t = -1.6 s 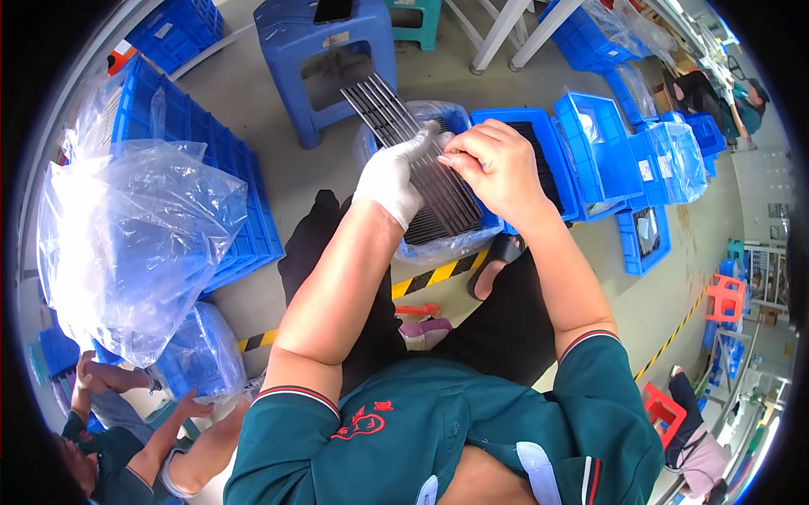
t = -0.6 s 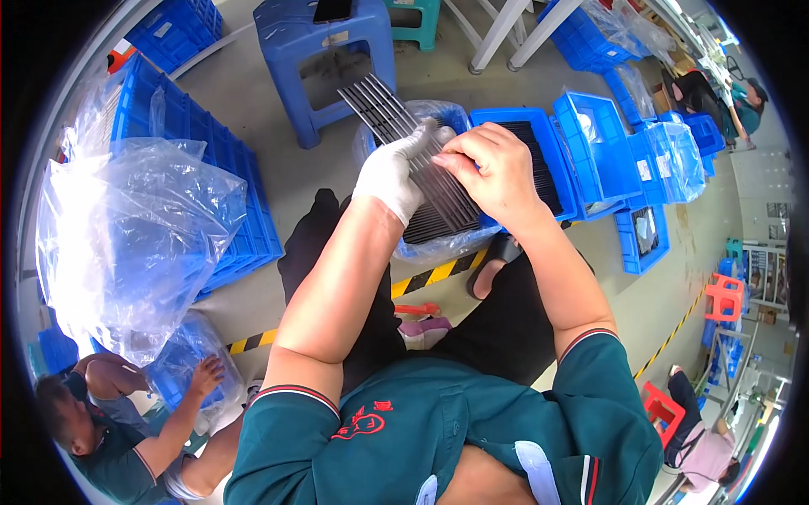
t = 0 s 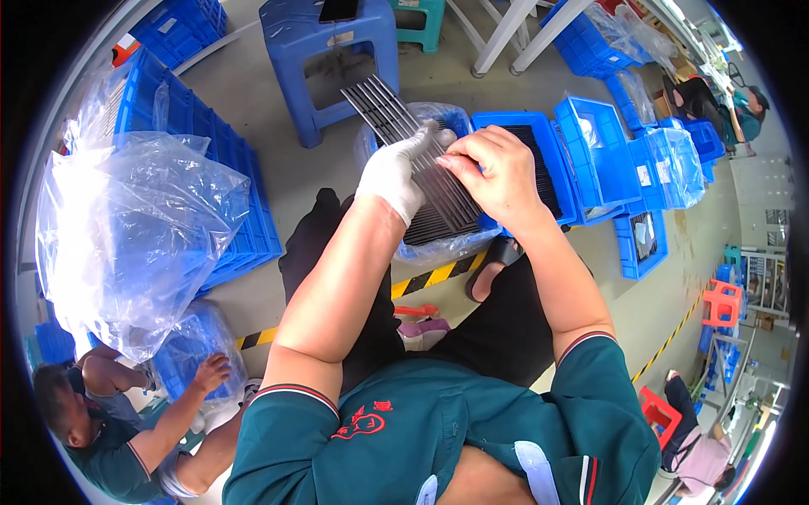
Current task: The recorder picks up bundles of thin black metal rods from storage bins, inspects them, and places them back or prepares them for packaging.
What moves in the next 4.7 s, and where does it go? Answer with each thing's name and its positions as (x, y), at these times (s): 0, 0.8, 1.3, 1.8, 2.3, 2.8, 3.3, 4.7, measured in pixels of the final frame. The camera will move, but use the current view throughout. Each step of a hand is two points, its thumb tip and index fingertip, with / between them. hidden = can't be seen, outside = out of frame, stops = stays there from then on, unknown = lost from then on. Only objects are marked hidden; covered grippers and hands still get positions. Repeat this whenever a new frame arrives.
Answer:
bundle of thin black rods: (413, 153) (413, 153) (416, 153) (416, 154) (412, 153) (413, 153) (413, 153) (421, 167)
left hand: (422, 127)/(434, 126) (422, 126)/(436, 125) (429, 128)/(443, 126) (427, 129)/(442, 124) (425, 126)/(438, 124) (427, 125)/(440, 122) (427, 126)/(439, 121) (398, 141)/(411, 138)
right hand: (445, 161)/(459, 158) (444, 159)/(455, 153) (437, 172)/(447, 163) (444, 161)/(451, 152) (440, 166)/(447, 157) (442, 162)/(449, 154) (441, 164)/(447, 156) (418, 172)/(429, 164)

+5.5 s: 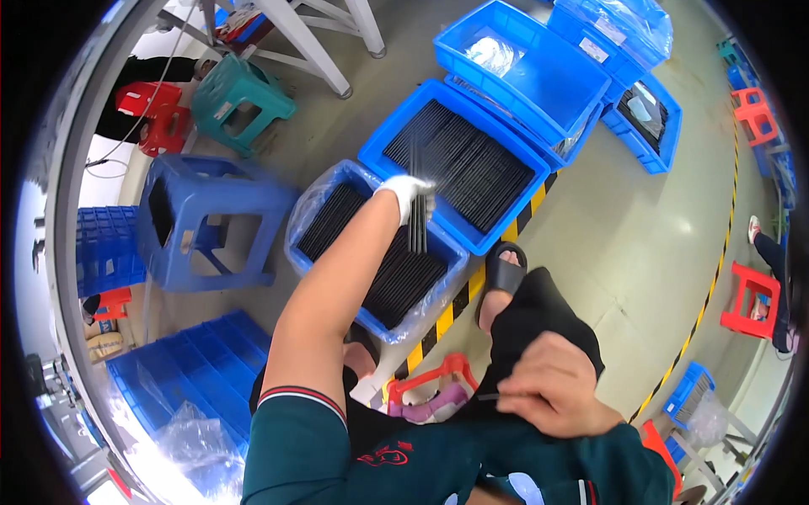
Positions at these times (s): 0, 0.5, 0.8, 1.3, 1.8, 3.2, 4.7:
bundle of thin black rods: (417, 199) (419, 137) hidden hidden hidden hidden hidden
small thin metal tool: (492, 396) (546, 326) (535, 319) (535, 323) (535, 325) (483, 398) (489, 399)
left hand: (437, 184)/(437, 191) (425, 140)/(422, 141) (433, 134)/(421, 127) (409, 139)/(409, 131) (425, 142)/(426, 137) (399, 301)/(387, 289) (344, 239)/(342, 237)
right hand: (500, 401)/(508, 384) (552, 339)/(561, 313) (542, 333)/(552, 305) (543, 336)/(553, 311) (543, 337)/(552, 312) (486, 405)/(493, 386) (489, 416)/(496, 390)

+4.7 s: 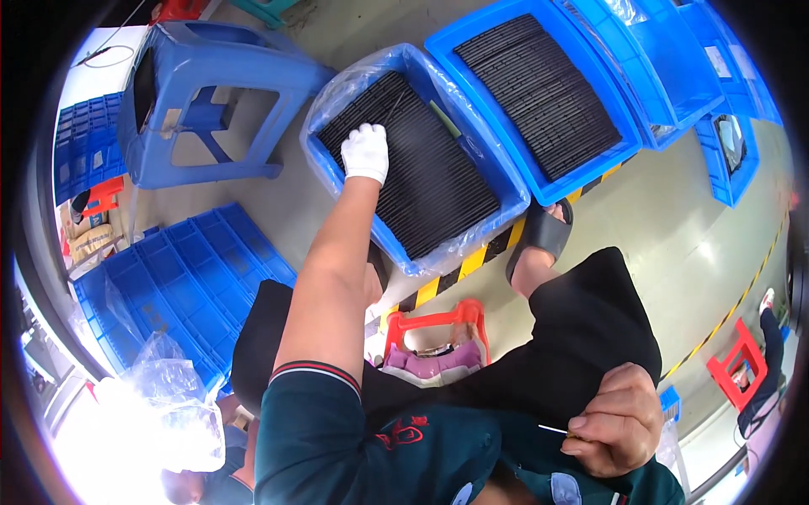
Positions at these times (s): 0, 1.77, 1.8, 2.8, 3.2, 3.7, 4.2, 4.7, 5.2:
bundle of thin black rods: (369, 136) (384, 145) (388, 148) (280, 324) (240, 364) (248, 329) (354, 341) (427, 406) (395, 420)
small thin metal tool: (556, 431) (539, 422) (536, 415) hidden hidden hidden hidden (370, 373) (338, 347)
left hand: (378, 137)/(375, 134) (384, 140)/(389, 128) (383, 142)/(392, 130) (251, 350)/(252, 342) (217, 401)/(212, 358) (214, 386)/(210, 364) (367, 353)/(400, 321) (438, 422)/(482, 394) (402, 441)/(460, 409)
right hand: (548, 449)/(571, 426) (534, 440)/(559, 426) (532, 430)/(556, 419) (435, 291)/(415, 277) (364, 377)/(349, 359) (439, 321)/(408, 294) (342, 218)/(340, 192) (348, 368)/(363, 363) (292, 267)/(295, 232)

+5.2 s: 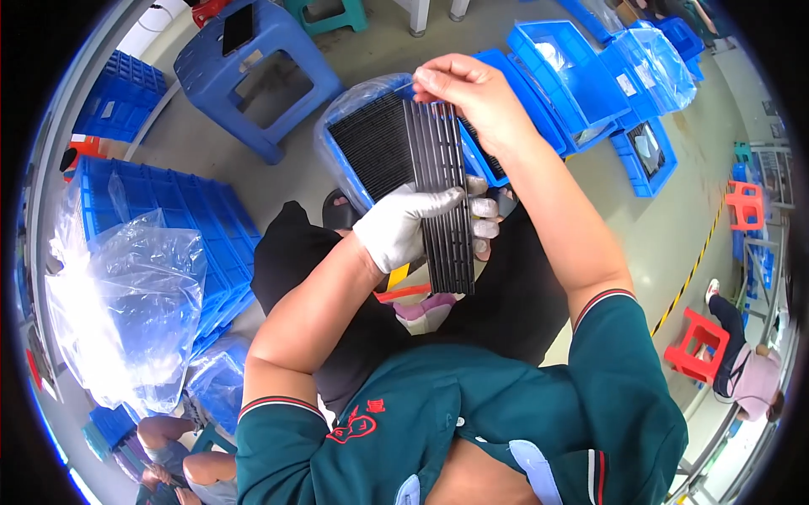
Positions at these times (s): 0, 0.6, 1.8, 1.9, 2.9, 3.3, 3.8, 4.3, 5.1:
bundle of thin black rods: (442, 198) (446, 211) (444, 209) (444, 207) (434, 197) (433, 197) (422, 185) (387, 162) (378, 158)
small thin metal tool: (403, 152) (383, 127) (383, 115) (383, 115) (386, 95) (382, 94) (407, 70) (402, 108) hidden
left hand: (457, 189)/(485, 184) (460, 197)/(486, 191) (458, 194)/(485, 188) (457, 193)/(484, 187) (451, 191)/(476, 181) (447, 191)/(477, 180) (440, 183)/(459, 165) (405, 150)/(418, 130) (396, 145)/(401, 132)
right hand: (417, 78)/(410, 78) (394, 118)/(392, 113) (388, 105)/(391, 100) (387, 105)/(390, 99) (396, 91)/(399, 87) (392, 91)/(396, 86) (413, 65)/(413, 65) (412, 98)/(419, 97) (389, 126)/(398, 119)

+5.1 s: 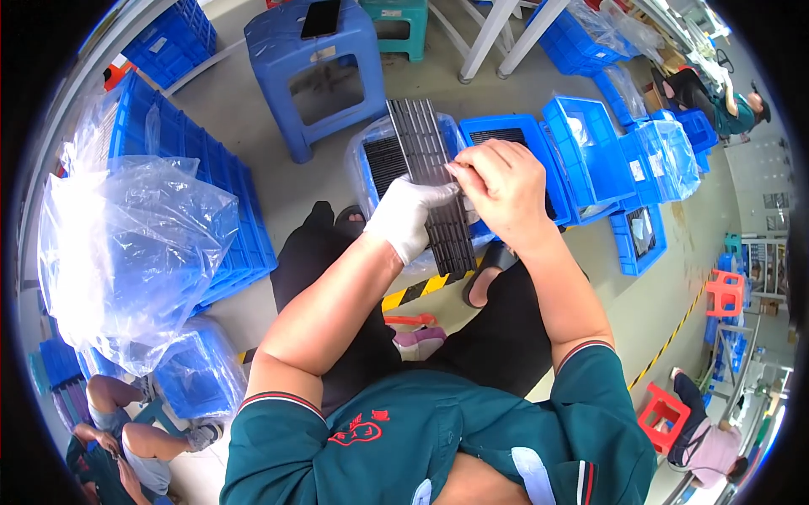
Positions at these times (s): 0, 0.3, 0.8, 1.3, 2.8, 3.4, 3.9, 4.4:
left hand: (454, 181)/(459, 170) (454, 182)/(459, 172) (454, 183)/(462, 169) (448, 191)/(451, 185) (454, 176)/(460, 163) (453, 177)/(456, 166) (448, 193)/(450, 180) (454, 178)/(455, 167)
right hand: (458, 163)/(469, 159) (452, 164)/(463, 160) (454, 156)/(461, 151) (434, 171)/(446, 171) (450, 154)/(458, 149) (445, 157)/(457, 154) (431, 169)/(440, 170) (441, 158)/(449, 156)

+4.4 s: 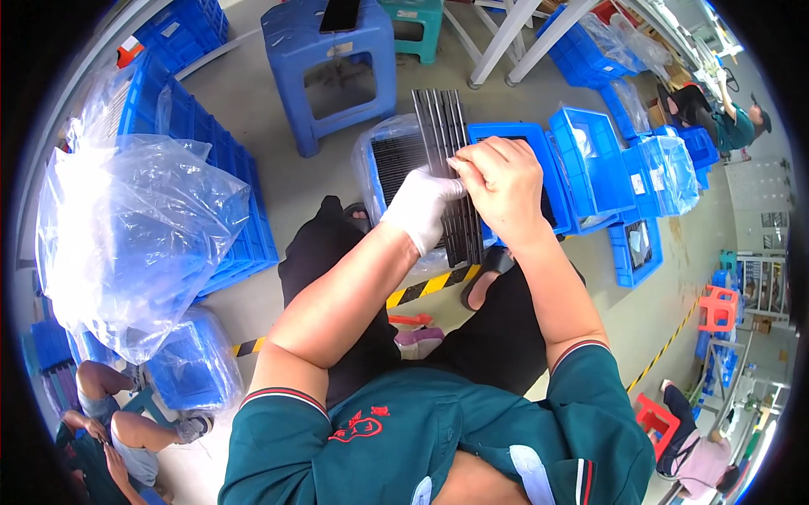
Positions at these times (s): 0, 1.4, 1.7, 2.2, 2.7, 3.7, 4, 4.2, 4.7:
right hand: (459, 161)/(466, 159) (456, 166)/(464, 164) (463, 162)/(467, 156) (459, 157)/(476, 164) (460, 165)/(468, 156) (444, 157)/(459, 159) (437, 153)/(462, 158) (441, 155)/(459, 157) (454, 156)/(468, 164)

